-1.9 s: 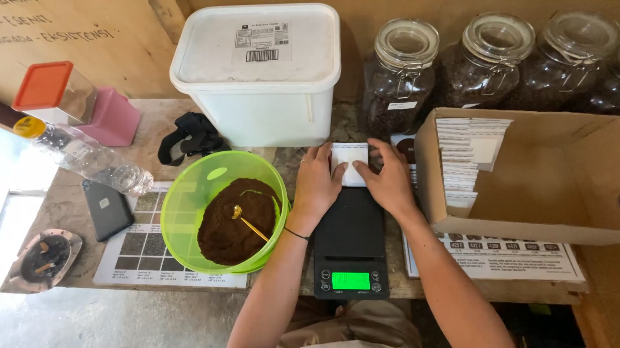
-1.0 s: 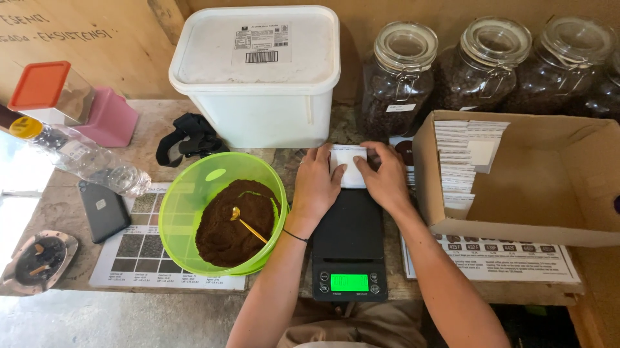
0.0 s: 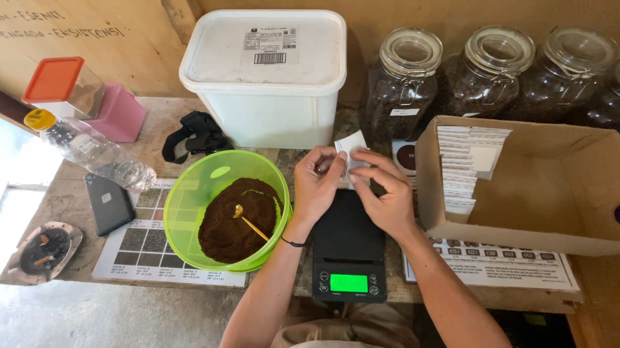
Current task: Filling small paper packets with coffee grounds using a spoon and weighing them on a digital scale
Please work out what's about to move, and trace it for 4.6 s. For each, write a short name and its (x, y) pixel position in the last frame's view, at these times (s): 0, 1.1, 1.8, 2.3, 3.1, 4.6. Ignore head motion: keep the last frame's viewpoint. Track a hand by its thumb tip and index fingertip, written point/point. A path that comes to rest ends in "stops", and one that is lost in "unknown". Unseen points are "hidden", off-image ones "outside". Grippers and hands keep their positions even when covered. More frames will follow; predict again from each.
left hand: (341, 156)/(342, 157) (361, 165)/(359, 162) (358, 164)/(358, 162) (361, 165)/(359, 163) (362, 168)/(358, 163) (356, 164)/(356, 166)
right hand: (352, 174)/(349, 172) (367, 168)/(363, 159) stops

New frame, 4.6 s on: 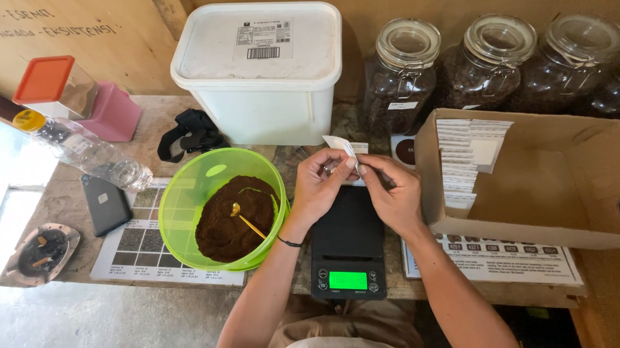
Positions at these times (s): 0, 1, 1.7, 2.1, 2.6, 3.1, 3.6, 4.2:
white paper filter packet: (344, 149) (344, 149) (343, 150) (349, 149) (363, 152) (364, 153) (366, 155) (367, 158)
left hand: (353, 160)/(353, 161) (354, 160)/(351, 161) (356, 162)/(351, 160) (358, 162)/(356, 157) (360, 164)/(367, 150) (360, 164)/(367, 147) (362, 166)/(367, 148) (368, 171)/(369, 155)
right hand: (362, 164)/(356, 157) (362, 165)/(356, 159) (364, 166)/(357, 160) (366, 165)/(359, 159) (368, 160)/(366, 159) (368, 160)/(364, 160) (368, 160)/(364, 160) (368, 161)/(370, 163)

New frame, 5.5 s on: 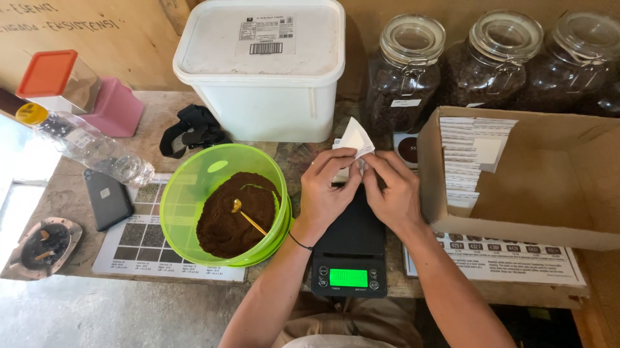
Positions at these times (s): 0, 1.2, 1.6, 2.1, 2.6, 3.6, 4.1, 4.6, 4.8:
white paper filter packet: (355, 143) (360, 163) (365, 165) (355, 173) (357, 177) (270, 289) (188, 304) (168, 298) (164, 299)
small gold spoon: (249, 217) (249, 217) (249, 217) (249, 217) (249, 217) (249, 217) (249, 219) (245, 200) (247, 187)
left hand: (356, 159)/(356, 160) (334, 143)/(341, 149) (366, 187)/(362, 132) (369, 185)/(355, 152) (369, 187)/(358, 161) (283, 311)/(279, 270) (204, 316)/(186, 282) (182, 313)/(166, 276) (179, 307)/(163, 277)
right hand: (370, 162)/(359, 158) (379, 169)/(363, 160) (391, 170)/(381, 177) (348, 194)/(366, 189) (354, 187)/(366, 189) (265, 310)/(283, 303) (233, 230)/(256, 225) (238, 205)/(246, 209) (214, 182)/(223, 184)

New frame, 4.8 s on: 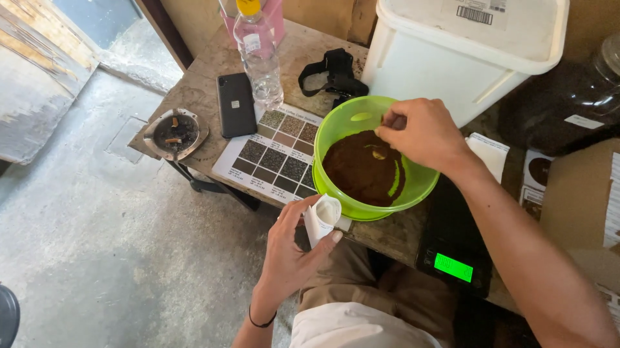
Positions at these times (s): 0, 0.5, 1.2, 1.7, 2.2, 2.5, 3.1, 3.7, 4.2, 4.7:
white paper filter packet: (322, 219) (322, 220) (321, 217) (322, 190) (358, 148) (353, 148) (325, 167) (315, 180) (329, 171) (327, 172)
small gold spoon: (383, 147) (352, 149) (375, 168) (376, 140) (416, 102) (381, 142) (397, 117) (351, 159) (395, 119) (351, 167)
left hand: (337, 232)/(322, 200) (347, 237)/(326, 197) (340, 230)/(318, 205) (342, 201)/(314, 179) (374, 161)/(343, 135) (375, 155)/(344, 141) (353, 168)/(322, 160) (339, 181)/(312, 169) (349, 179)/(317, 160) (350, 175)/(318, 163)
right hand: (379, 131)/(384, 136) (355, 137)/(350, 145) (372, 155)/(374, 168) (396, 119)/(386, 125) (455, 70)/(442, 86) (413, 143)/(396, 135) (422, 96)/(412, 102) (361, 149)/(352, 154) (424, 89)/(414, 101) (375, 164)/(356, 162)

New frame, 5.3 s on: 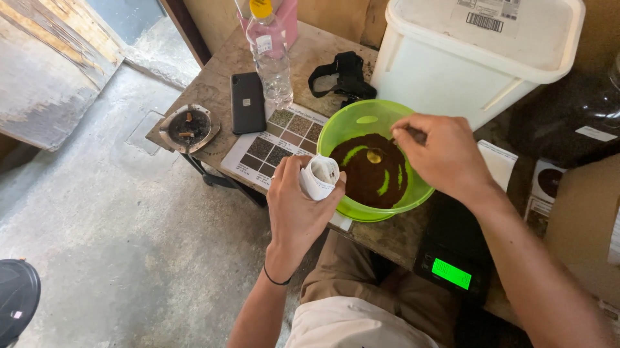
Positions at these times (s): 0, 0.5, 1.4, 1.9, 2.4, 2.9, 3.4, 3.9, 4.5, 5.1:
white paper filter packet: (319, 178) (319, 176) (320, 175) (318, 180) (324, 187) (347, 214) (389, 243) (478, 237) (512, 229) (495, 220)
small gold spoon: (387, 144) (373, 151) (338, 179) (378, 154) (361, 194) (377, 195) stops
left hand: (342, 178)/(315, 164) (336, 180)/(312, 162) (343, 181)/(317, 169) (339, 179)/(318, 170) (345, 185)/(323, 175) (373, 205)/(347, 198) (414, 243)/(378, 222) (477, 256)/(450, 214) (481, 219)/(477, 207) (461, 219)/(467, 198)
right hand: (402, 130)/(391, 130) (384, 135)/(378, 139) (372, 182)/(342, 190) (390, 148)/(381, 144) (371, 186)/(364, 193) (395, 192)/(380, 195) (398, 269)/(400, 216) (495, 236)/(499, 210) (539, 234)/(543, 219) (516, 237)/(525, 225)

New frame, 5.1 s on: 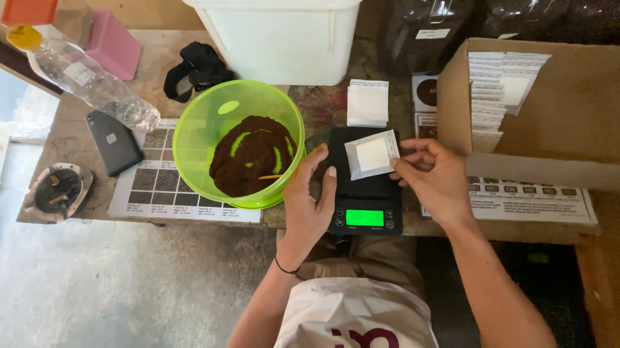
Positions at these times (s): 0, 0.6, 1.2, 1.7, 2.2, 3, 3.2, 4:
white paper filter packet: (372, 155) (375, 161) (375, 161) (375, 161) (375, 161) (391, 168) (390, 166) (293, 221)
left hand: (331, 170)/(327, 148) (330, 174)/(328, 151) (331, 173)/(328, 154) (332, 173)/(331, 156) (346, 172)/(341, 157) (388, 198)/(373, 161) (390, 207)/(366, 146) (314, 233)/(283, 210)
right hand: (393, 163)/(400, 148) (411, 161)/(408, 157) (424, 161)/(415, 176) (419, 168)/(413, 163) (420, 170)/(412, 162) (415, 168)/(426, 148) (394, 174)/(401, 139) (285, 164)/(285, 152)

